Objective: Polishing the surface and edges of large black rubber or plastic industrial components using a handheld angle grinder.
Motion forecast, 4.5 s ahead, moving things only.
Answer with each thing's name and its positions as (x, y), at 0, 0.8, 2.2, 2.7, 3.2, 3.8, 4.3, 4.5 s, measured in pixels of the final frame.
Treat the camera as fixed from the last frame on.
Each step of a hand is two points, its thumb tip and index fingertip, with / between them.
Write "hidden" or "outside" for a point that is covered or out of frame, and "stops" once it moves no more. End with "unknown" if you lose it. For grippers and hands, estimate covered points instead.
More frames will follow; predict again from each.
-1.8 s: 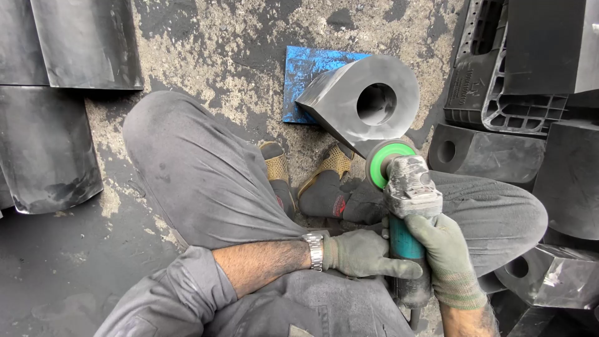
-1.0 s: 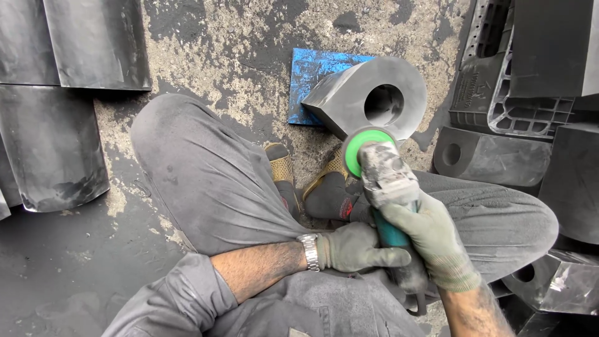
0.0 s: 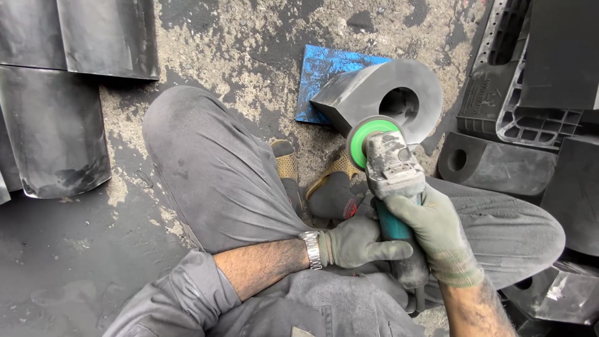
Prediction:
teal angle grinder with green disc: (396, 195) (414, 209) (402, 202) (397, 211) (381, 214) (392, 205) (380, 212) (375, 212)
left hand: (404, 254)/(404, 247) (413, 267)/(397, 264) (406, 255)/(377, 253) (408, 263)/(393, 251) (394, 268)/(380, 255) (396, 262)/(380, 254) (391, 262)/(373, 257) (390, 262)/(368, 256)
right hand: (393, 197)/(388, 186) (414, 209)/(397, 214) (404, 206)/(393, 193) (397, 214)/(384, 199) (383, 218)/(378, 198) (393, 210)/(379, 196) (380, 216)/(373, 200) (377, 214)/(370, 198)

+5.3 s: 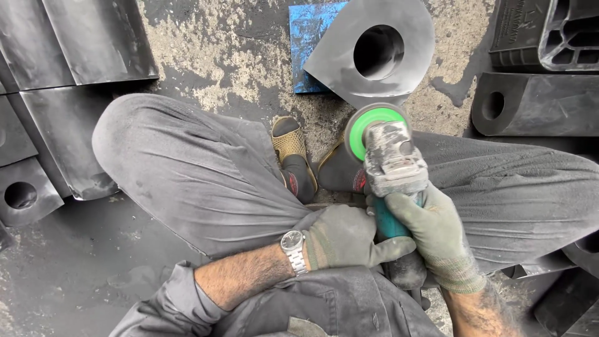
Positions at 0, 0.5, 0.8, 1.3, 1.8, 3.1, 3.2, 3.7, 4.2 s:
teal angle grinder with green disc: (395, 189) (396, 187) (385, 196) (383, 191) (386, 183) (387, 193) (383, 192) (387, 190) (370, 179)
left hand: (407, 248)/(370, 230) (408, 249)/(364, 233) (411, 253)/(380, 239) (401, 250)/(370, 237) (398, 242)/(369, 230) (391, 253)/(385, 247) (391, 248)/(378, 242) (396, 248)/(386, 237) (383, 234)/(362, 227)
right hand: (393, 197)/(383, 183) (393, 193)/(383, 182) (375, 202)/(375, 184) (377, 198)/(371, 180) (382, 185)/(373, 177) (383, 198)/(378, 178) (381, 196)/(376, 179) (383, 194)/(374, 179) (365, 182)/(364, 163)

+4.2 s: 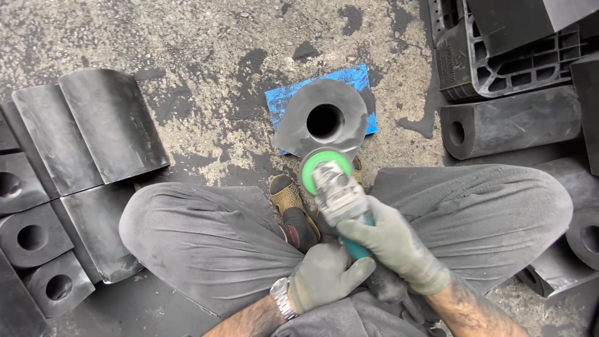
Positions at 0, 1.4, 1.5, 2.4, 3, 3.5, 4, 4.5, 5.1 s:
teal angle grinder with green disc: (349, 218) (344, 222) (353, 209) (346, 212) (346, 224) (345, 228) (353, 229) (354, 229) (346, 232)
left hand: (370, 267)/(354, 263) (366, 265)/(348, 269) (374, 258)/(354, 261) (366, 259)/(349, 265) (366, 274)/(352, 267) (366, 277)/(356, 268) (371, 279)/(358, 270) (370, 281)/(360, 270) (366, 281)/(356, 274)
right hand: (342, 223)/(342, 205) (337, 228)/(337, 211) (344, 213)/(341, 202) (338, 215)/(335, 204) (339, 231)/(341, 214) (339, 235)/(339, 216) (348, 235)/(345, 221) (349, 235)/(346, 222) (341, 237)/(337, 224)

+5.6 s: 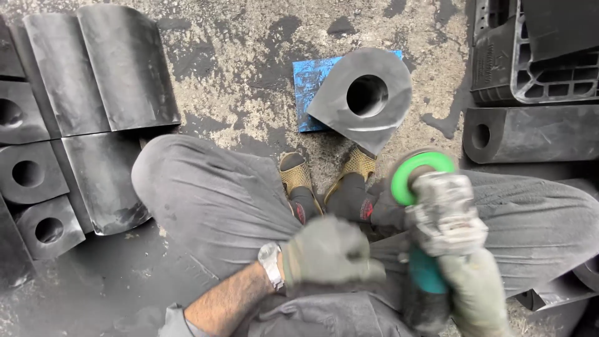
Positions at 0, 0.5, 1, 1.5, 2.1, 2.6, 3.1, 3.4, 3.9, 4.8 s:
teal angle grinder with green disc: (438, 239) (451, 235) (428, 222) (421, 197) (417, 196) (418, 198) (409, 195) (410, 208) (404, 197) (426, 227)
black D-shaped rubber block with hole: (362, 98) (361, 93) (334, 111) stops
left hand: (379, 276)/(353, 264) (361, 144)/(363, 107) (363, 166)/(355, 150) (406, 251)/(380, 244) (401, 251)/(380, 245) (405, 252)/(391, 247) (398, 250)/(391, 246) (401, 261)/(389, 259) (395, 252)/(386, 249) (412, 284)/(400, 268)
right hand: (445, 255)/(425, 230) (472, 239)/(436, 223) (432, 222)/(415, 208) (422, 195)/(412, 184) (416, 197)/(410, 185) (417, 202)/(411, 191) (405, 200)/(398, 193) (408, 211)/(396, 203) (403, 202)/(390, 198) (433, 229)/(411, 219)

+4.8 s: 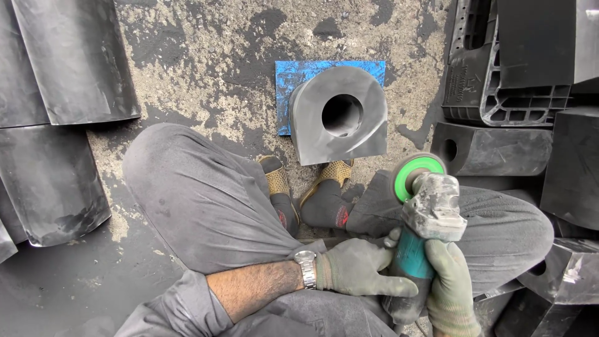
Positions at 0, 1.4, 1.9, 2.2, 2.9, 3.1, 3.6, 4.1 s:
teal angle grinder with green disc: (421, 237) (407, 212) (415, 214) (412, 192) (414, 211) (402, 215) (413, 226) (408, 177)
left hand: (409, 293)/(389, 273) (402, 272)/(380, 261) (408, 275)/(384, 262) (402, 257)/(389, 241) (399, 277)/(395, 262) (396, 270)/(375, 261) (403, 282)/(371, 270) (399, 231)/(373, 231)
right hand: (433, 241)/(406, 228) (408, 215)/(390, 212) (416, 216)/(399, 210) (418, 193)/(405, 185) (421, 211)/(399, 204) (410, 213)/(389, 209) (421, 227)/(399, 219) (418, 173)/(396, 164)

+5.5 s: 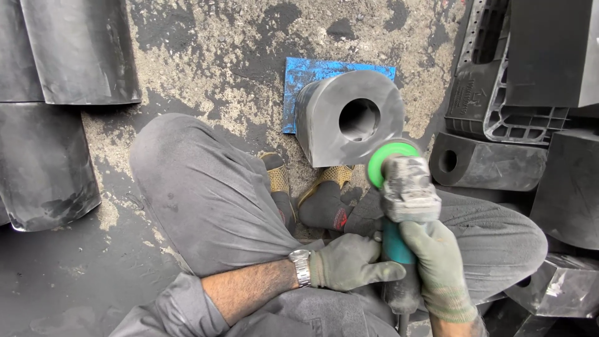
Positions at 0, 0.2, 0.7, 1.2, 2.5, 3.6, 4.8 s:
teal angle grinder with green disc: (405, 220) (410, 218) (419, 222) (415, 224) (395, 207) (419, 228) (411, 220)
left hand: (397, 275)/(366, 269) (401, 270)/(373, 265) (409, 275)/(372, 269) (406, 276)/(374, 271) (392, 260)/(370, 257) (410, 287)/(380, 262) (396, 283)/(399, 271)
right hand: (406, 225)/(390, 221) (414, 220)/(398, 216) (428, 219)/(405, 217) (420, 222)/(400, 217) (397, 211)/(378, 211) (422, 229)/(407, 219) (415, 219)/(399, 214)

